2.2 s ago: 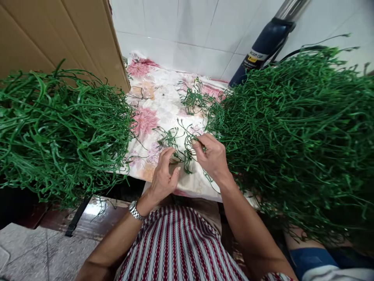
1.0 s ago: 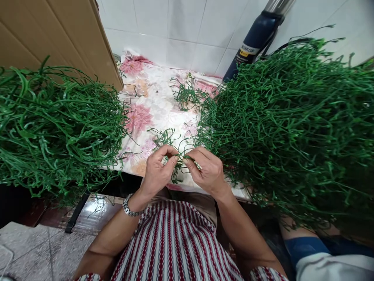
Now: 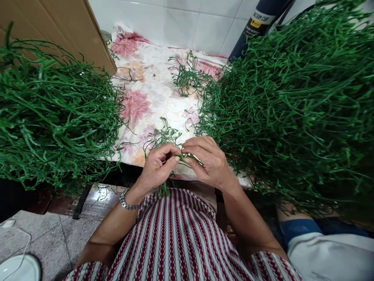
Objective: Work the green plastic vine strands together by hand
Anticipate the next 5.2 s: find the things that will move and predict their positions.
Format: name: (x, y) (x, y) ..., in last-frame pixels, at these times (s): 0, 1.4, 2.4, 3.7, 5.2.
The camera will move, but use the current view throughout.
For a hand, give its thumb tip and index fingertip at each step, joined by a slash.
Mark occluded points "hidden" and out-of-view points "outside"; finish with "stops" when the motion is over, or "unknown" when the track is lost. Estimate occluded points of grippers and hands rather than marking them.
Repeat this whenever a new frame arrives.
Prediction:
green plastic vine sprig: (180, 159) (179, 152) (181, 162) (189, 165) (178, 146)
left hand: (180, 157)/(180, 159) (180, 148)/(185, 148) (180, 154)/(176, 157) (174, 154)/(166, 161) (171, 118)/(166, 127)
right hand: (185, 158)/(182, 154) (215, 163)/(206, 164) (182, 159)/(184, 159) (206, 163)/(203, 167) (203, 138)/(198, 141)

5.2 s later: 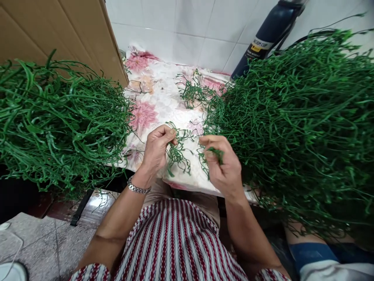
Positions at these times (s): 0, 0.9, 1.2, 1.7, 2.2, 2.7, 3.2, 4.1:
green plastic vine sprig: (184, 156) (194, 166) (203, 164) (198, 168) (197, 167) (190, 168) (185, 173) (161, 179)
green plastic vine sprig: (180, 134) (180, 134) (180, 134) (180, 134) (180, 134) (180, 134) (180, 134) (166, 159)
left hand: (178, 130)/(173, 138) (182, 137)/(180, 144) (188, 153)/(192, 149) (183, 161)/(181, 163) (183, 161)/(183, 165) (185, 163)/(179, 168) (183, 166)/(171, 171) (172, 183)/(157, 190)
right hand: (209, 151)/(204, 153) (196, 156)/(195, 158) (199, 155)/(199, 155) (198, 158)/(197, 160) (189, 165)/(189, 162) (197, 167)/(191, 167) (191, 166)/(191, 173) unknown

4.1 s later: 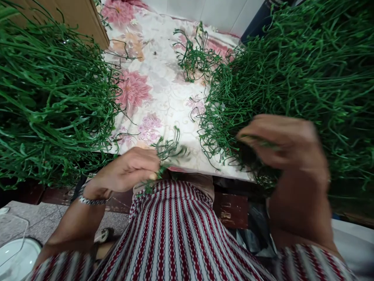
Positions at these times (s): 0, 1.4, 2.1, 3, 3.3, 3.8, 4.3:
green plastic vine sprig: (161, 168) (188, 155) (195, 147) (187, 148) (186, 150) (176, 185) hidden
green plastic vine sprig: (169, 147) (187, 132) (184, 130) (184, 128) (184, 129) (177, 134) (186, 134)
left hand: (175, 172)/(157, 181) (179, 137)/(174, 144) (183, 125)/(172, 134) (182, 124)/(173, 133) (183, 123)/(172, 130) (174, 113)/(166, 120) (146, 124)/(137, 126)

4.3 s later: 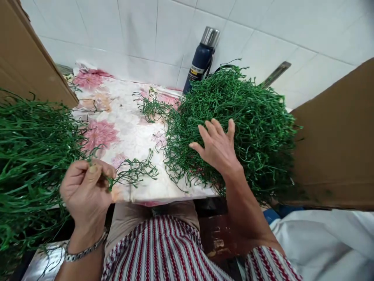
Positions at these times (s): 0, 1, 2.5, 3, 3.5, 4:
green plastic vine sprig: (133, 169) (135, 173) (138, 171) (137, 172) (141, 171) (135, 175)
left hand: (102, 167)/(94, 170) (129, 209)/(137, 201) (133, 174)/(133, 177) (132, 174)/(127, 175) (131, 170)/(132, 163) (135, 157)/(139, 156)
right hand: (193, 140)/(200, 128) (145, 166)/(142, 166) (143, 181)/(138, 173) (169, 170)/(165, 171) (153, 162)/(153, 164) (148, 161)/(144, 163)

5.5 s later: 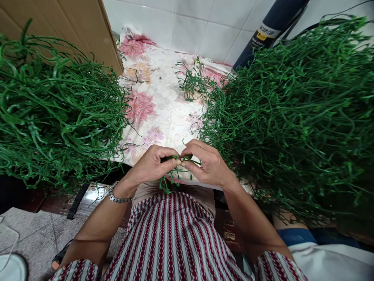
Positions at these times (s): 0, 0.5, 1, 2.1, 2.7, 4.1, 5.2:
green plastic vine sprig: (174, 170) (182, 164) (190, 161) (185, 169) (174, 166) (180, 162) (176, 161)
left hand: (179, 160)/(174, 168) (171, 161)/(182, 166) (182, 151)/(191, 150) (179, 167)/(182, 172) (175, 157)/(179, 158) (177, 157)/(177, 159) (175, 152)/(174, 151)
right hand: (182, 161)/(182, 158) (189, 168)/(190, 170) (206, 170)/(204, 172) (191, 167)/(190, 170) (206, 162)/(204, 163) (183, 152)/(184, 153) (175, 158)/(177, 162)

